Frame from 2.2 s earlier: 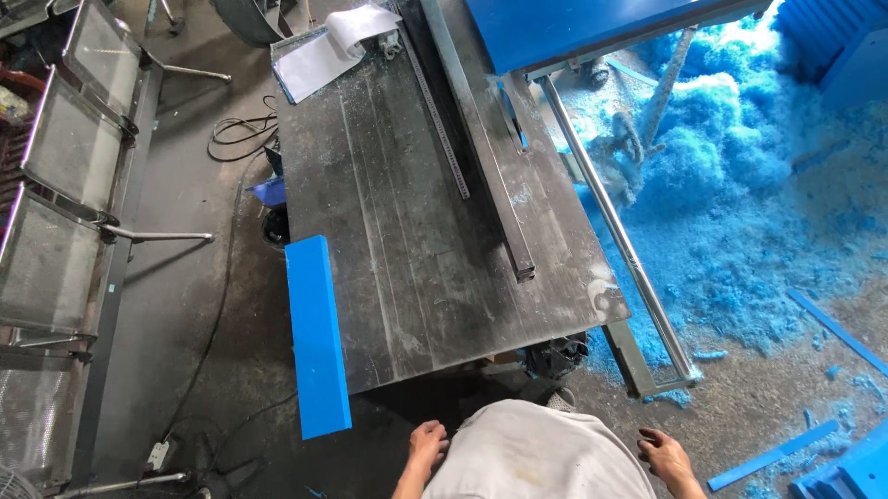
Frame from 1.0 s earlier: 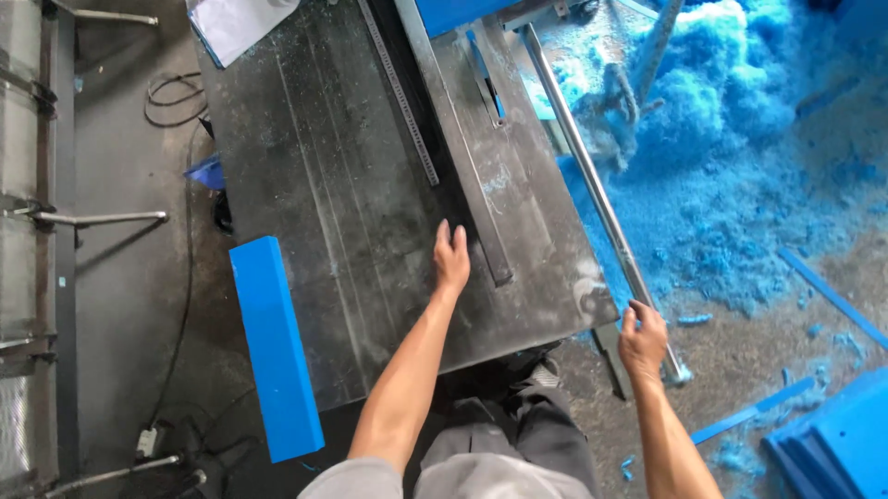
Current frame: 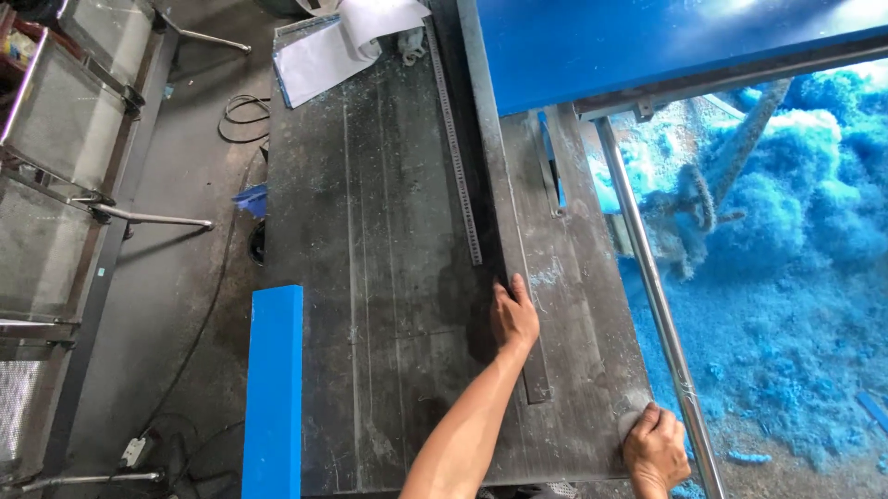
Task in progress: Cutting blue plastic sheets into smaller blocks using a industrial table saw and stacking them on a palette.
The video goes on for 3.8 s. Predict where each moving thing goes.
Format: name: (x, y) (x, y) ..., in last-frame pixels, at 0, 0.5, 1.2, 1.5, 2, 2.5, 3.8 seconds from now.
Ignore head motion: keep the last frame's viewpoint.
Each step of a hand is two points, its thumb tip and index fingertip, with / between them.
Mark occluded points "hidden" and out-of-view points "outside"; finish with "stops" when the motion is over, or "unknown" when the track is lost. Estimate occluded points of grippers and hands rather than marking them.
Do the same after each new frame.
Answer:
left hand: (516, 275)/(495, 276) (518, 275)/(501, 280) (519, 274)/(509, 286) (520, 274)/(513, 290) stops

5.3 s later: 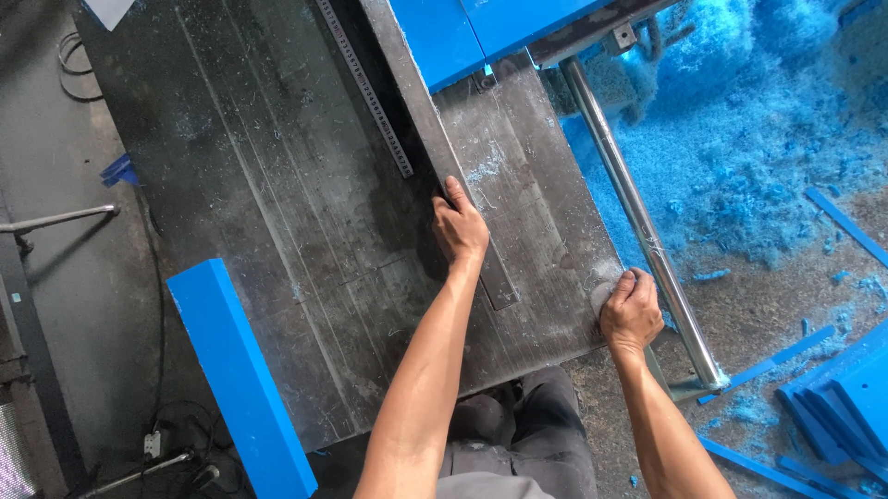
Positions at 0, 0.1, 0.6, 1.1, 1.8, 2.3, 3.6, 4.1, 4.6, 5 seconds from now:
blue plastic strip: (433, 39) (433, 39) (433, 39) (433, 39) (433, 39) (433, 39) (508, 312) outside outside outside
left hand: (451, 177)/(446, 192) (451, 178)/(447, 193) (451, 179)/(454, 197) (451, 178)/(450, 194) (450, 176)/(452, 195) (447, 177)/(452, 198) (445, 180)/(430, 189) (414, 257)/(401, 233) (233, 379)/(223, 376) (232, 380)/(225, 382)
right hand: (630, 272)/(632, 270) (629, 272)/(633, 270) (632, 272)/(635, 269) (630, 274)/(634, 269) (629, 276)/(642, 264) (509, 198)/(506, 173) (538, 372)/(550, 328) (573, 479)/(612, 428) outside/(459, 493) (302, 437)/(299, 397)

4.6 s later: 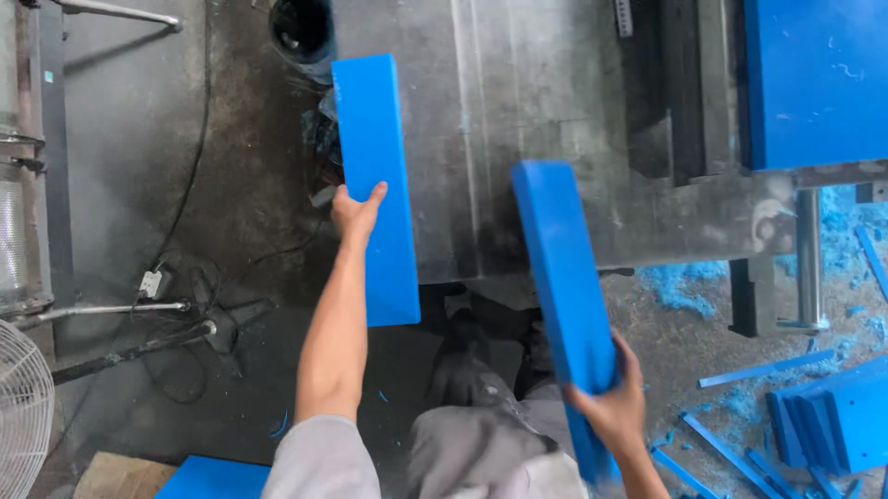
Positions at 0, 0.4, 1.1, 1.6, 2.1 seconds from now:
blue plastic strip: (569, 316) (407, 181) (404, 172) (409, 177) (416, 183)
right hand: (567, 385)/(617, 334) (445, 259)/(464, 215) (442, 283)/(473, 247) (449, 294)/(469, 252) (454, 296)/(469, 255)

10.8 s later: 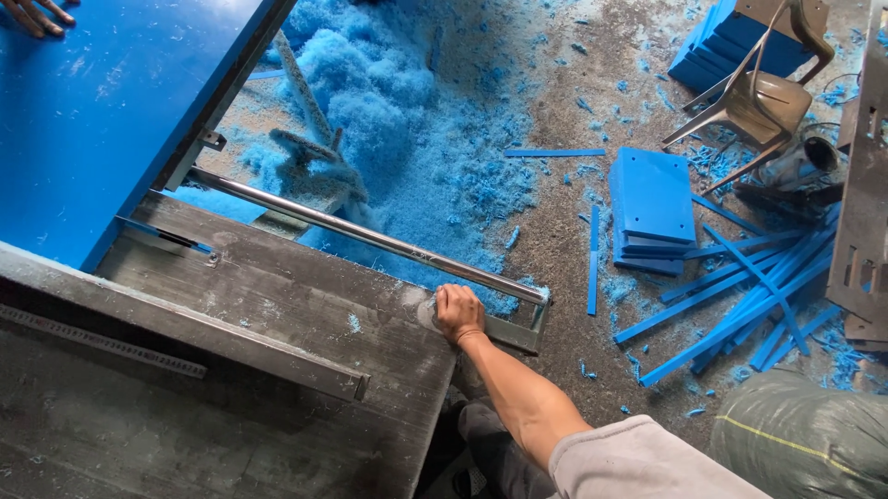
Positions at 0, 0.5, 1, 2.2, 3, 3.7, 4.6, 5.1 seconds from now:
blue plastic strip: hidden hidden hidden (110, 248) (135, 255) (161, 266) (210, 281) (303, 317)
right hand: (441, 287)/(442, 294) (441, 286)/(442, 292) (438, 283)/(442, 289) (438, 288)/(440, 286) (169, 292)/(142, 287) (201, 317)/(179, 299) (273, 330)/(246, 321) (377, 373)/(349, 364)

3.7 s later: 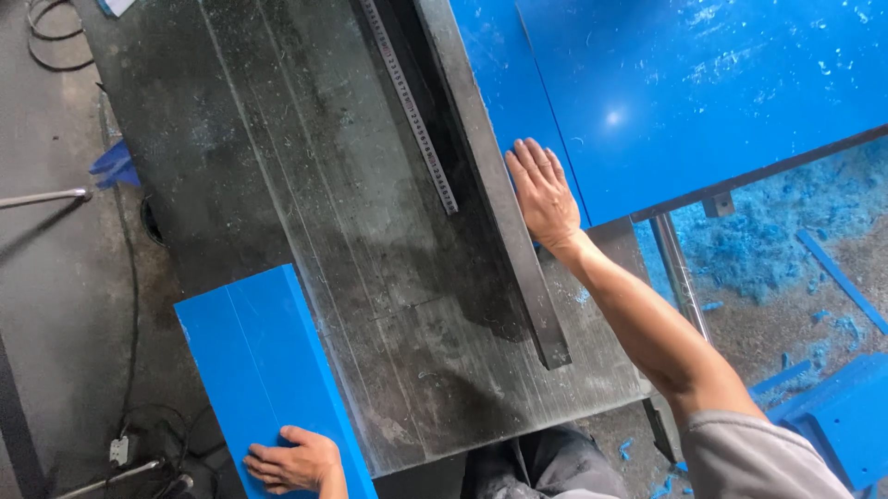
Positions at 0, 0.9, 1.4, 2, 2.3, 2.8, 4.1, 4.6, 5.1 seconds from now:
blue plastic strip: (511, 94) (533, 148) (568, 257) (625, 439) outside (276, 441) (269, 402) (259, 418) (246, 428)
left hand: (283, 427)/(249, 448) (283, 427)/(250, 448) (279, 427)/(243, 449) (282, 420)/(250, 439) (286, 438)/(244, 435) (204, 434)/(225, 401) (240, 444)/(249, 422) (241, 449)/(217, 445) (234, 452)/(222, 461)
right hand: (511, 183)/(512, 151) (548, 251)/(538, 223) (583, 370)/(574, 342) outside/(638, 467) outside outside/(290, 480) outside outside (631, 373)/(623, 389)

